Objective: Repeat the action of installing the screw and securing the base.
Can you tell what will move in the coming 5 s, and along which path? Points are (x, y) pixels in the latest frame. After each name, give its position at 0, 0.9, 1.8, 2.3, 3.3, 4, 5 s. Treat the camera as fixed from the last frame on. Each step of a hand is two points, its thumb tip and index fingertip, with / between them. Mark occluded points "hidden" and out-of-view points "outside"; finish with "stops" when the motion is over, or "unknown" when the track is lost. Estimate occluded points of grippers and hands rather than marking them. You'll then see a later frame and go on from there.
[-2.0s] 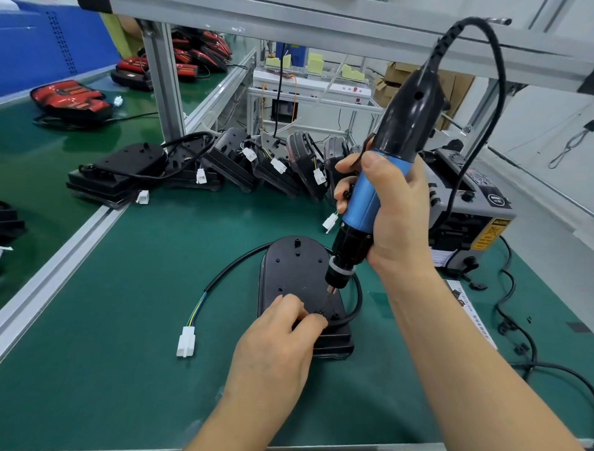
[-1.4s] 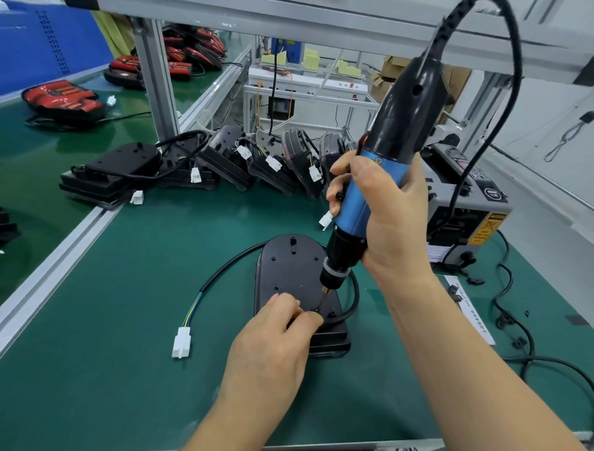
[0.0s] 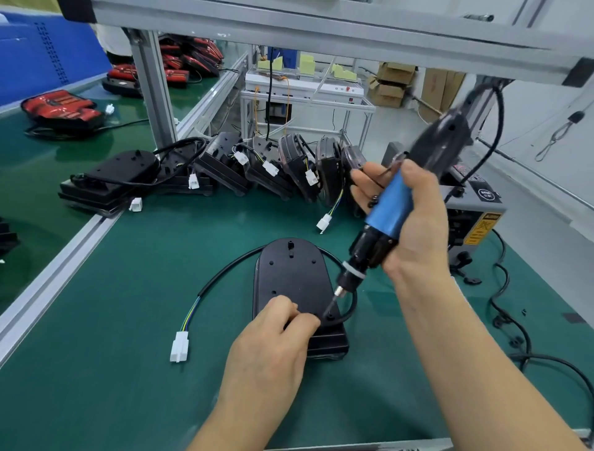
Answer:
blue and black electric screwdriver: (394, 206) (489, 302) (473, 306) stops
small piece of black tape: hidden hidden hidden hidden (449, 228) (303, 265) (273, 287)
left hand: (297, 342)/(308, 333) (300, 339)/(308, 332) (301, 338)/(309, 333) (299, 341)/(308, 335) (302, 337)/(309, 332) (290, 309)/(302, 307) (260, 290)/(256, 263)
right hand: (393, 165)/(388, 162) (490, 270)/(485, 287) (484, 289)/(497, 304) (453, 232)/(453, 236) (455, 228)/(459, 232) (303, 267)/(309, 267) (272, 285)/(276, 283)

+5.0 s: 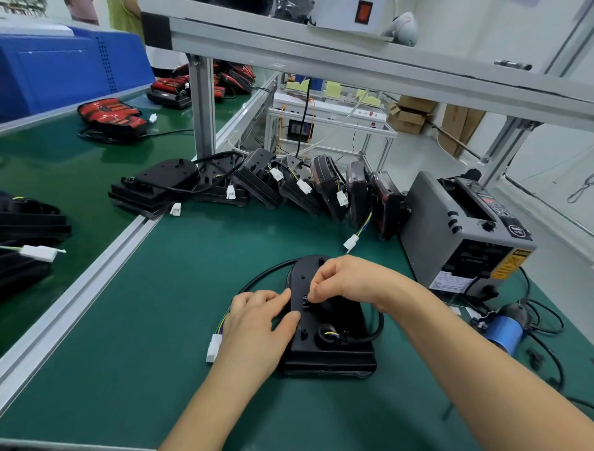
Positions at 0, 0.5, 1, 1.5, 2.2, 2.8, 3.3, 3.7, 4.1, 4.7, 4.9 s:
black plastic base with cable: (323, 314) (323, 315) (322, 315) (322, 315) (323, 315) (327, 313) (327, 314) (325, 314) (326, 313) (331, 307) (329, 295)
left hand: (293, 302)/(290, 276) (293, 302)/(289, 276) (293, 302)/(289, 277) (295, 303)/(292, 275) (268, 346)/(294, 316) (265, 326)/(300, 297) (265, 288)/(298, 262) (251, 294)/(228, 297) (262, 284)/(254, 296) (297, 314)/(307, 327) (314, 325)/(309, 291)
right hand: (306, 299)/(310, 297) (304, 301)/(310, 300) (303, 301)/(310, 302) (305, 301)/(310, 303) (317, 296)/(313, 290) (377, 304)/(367, 294) (377, 315)/(380, 299) (363, 303)/(382, 287) (358, 307)/(357, 317) (352, 307)/(348, 300) (354, 294)/(349, 282)

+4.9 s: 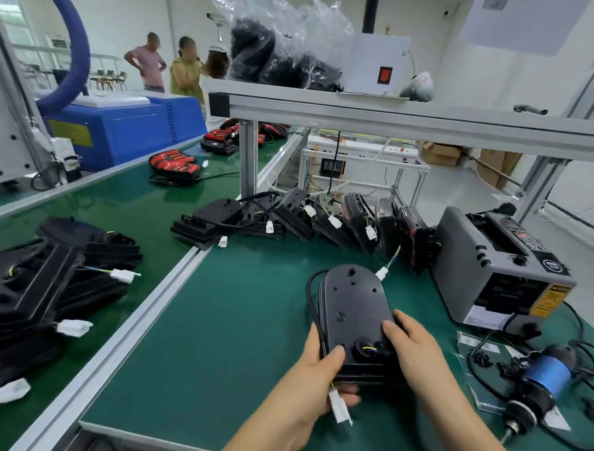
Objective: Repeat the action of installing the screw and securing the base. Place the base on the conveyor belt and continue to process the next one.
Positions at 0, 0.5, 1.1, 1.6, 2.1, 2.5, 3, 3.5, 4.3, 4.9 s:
black plastic base with cable: (357, 321) (299, 296) hidden hidden hidden (136, 229) stops
black plastic base with cable: (209, 221) (209, 221) (209, 221) (209, 221) (209, 221) (209, 221) (226, 217) (247, 212) (333, 304) (338, 332)
small piece of black tape: (341, 317) (280, 292) hidden hidden hidden hidden hidden hidden hidden hidden
left hand: (344, 348)/(338, 315) (275, 315)/(271, 293) unknown
right hand: (382, 322)/(377, 310) (361, 313)/(352, 309) unknown

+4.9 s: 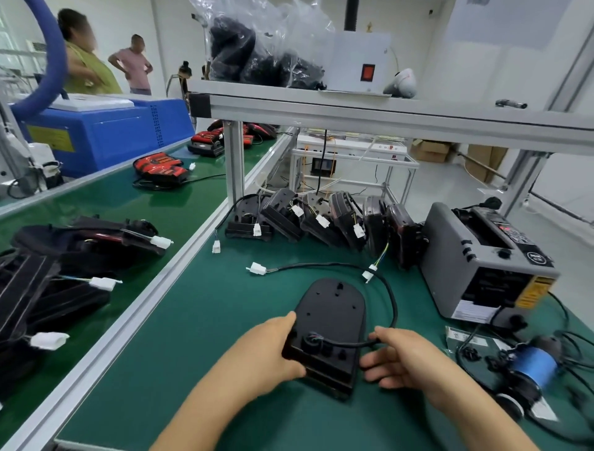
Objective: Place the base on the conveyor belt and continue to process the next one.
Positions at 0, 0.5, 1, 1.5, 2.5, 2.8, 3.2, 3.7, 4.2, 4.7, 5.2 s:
black plastic base with cable: (327, 333) (336, 342) (353, 343) (360, 344) (360, 344) (355, 357) (355, 357) (355, 357) (355, 357) (355, 357) (340, 341)
small black cable clip: hidden hidden hidden hidden (427, 331) (371, 326) (357, 329) (354, 341) (355, 349) (355, 364) (352, 370)
left hand: (311, 364)/(305, 325) (328, 370)/(303, 314) (332, 375)/(344, 356) (335, 378)/(348, 357) (340, 366)/(347, 347) (355, 339)/(361, 327) (351, 340)/(348, 330) (353, 339)/(349, 337) (352, 341)/(348, 347) (344, 354)/(344, 352) (344, 370)/(342, 367)
right hand: (371, 328)/(366, 340) (381, 369)/(405, 412) (379, 376)/(400, 418) (515, 335)/(490, 334) (429, 332)/(423, 324) (374, 330)/(369, 327) (360, 330)/(356, 330) (354, 336)/(352, 341) (352, 347)/(354, 354) (354, 363)/(364, 374) (353, 375)/(357, 373)

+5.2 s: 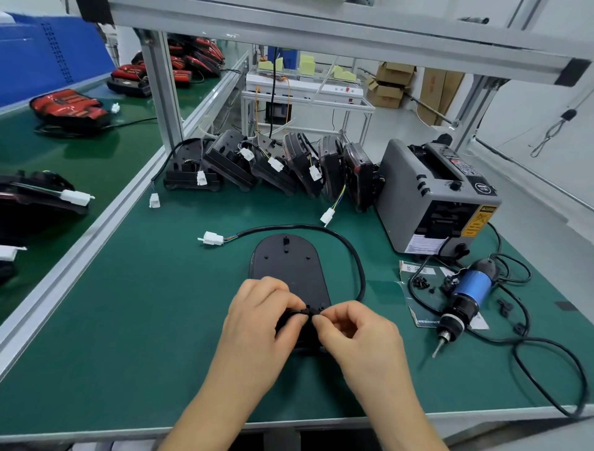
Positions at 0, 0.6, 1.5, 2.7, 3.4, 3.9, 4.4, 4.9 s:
small black screw: hidden hidden hidden hidden hidden (324, 297) (310, 303) (305, 307)
left hand: (303, 314)/(301, 311) (300, 311)/(299, 311) (299, 292)/(304, 301) (310, 313)/(316, 311) (309, 312)/(313, 311) (311, 312)/(314, 310) (311, 311)/(318, 307) (314, 306)/(316, 306)
right hand: (312, 318)/(315, 315) (314, 316)/(317, 320) (313, 307)/(318, 307) (357, 286)/(354, 286) (436, 276)/(434, 282) (324, 294)/(327, 290) (307, 307)/(316, 310) (302, 306)/(317, 302)

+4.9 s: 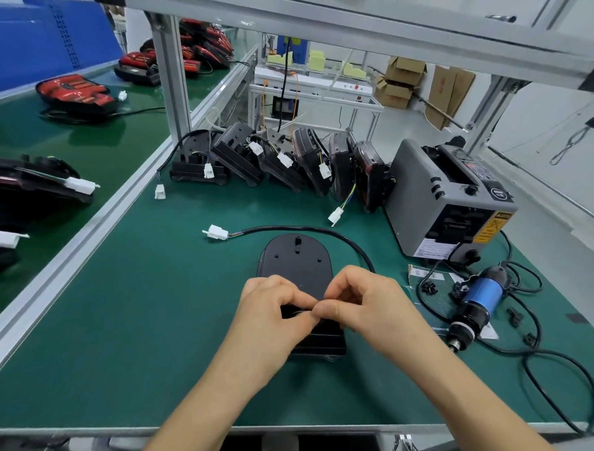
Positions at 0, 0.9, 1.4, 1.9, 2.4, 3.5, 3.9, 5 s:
small black cable clip: hidden hidden hidden (318, 316) (313, 320) (307, 320) hidden hidden
left hand: (323, 309)/(325, 309) (319, 317)/(319, 317) (320, 315)/(318, 317) (317, 320)/(319, 317) (302, 322)/(312, 325) (329, 335)/(305, 321) (313, 320)/(304, 323) (291, 329)/(305, 324)
right hand: (311, 308)/(327, 304) (305, 314)/(324, 311) (309, 310)/(324, 310) (316, 309)/(323, 312) (316, 319)/(323, 319) (306, 313)/(320, 310) stops

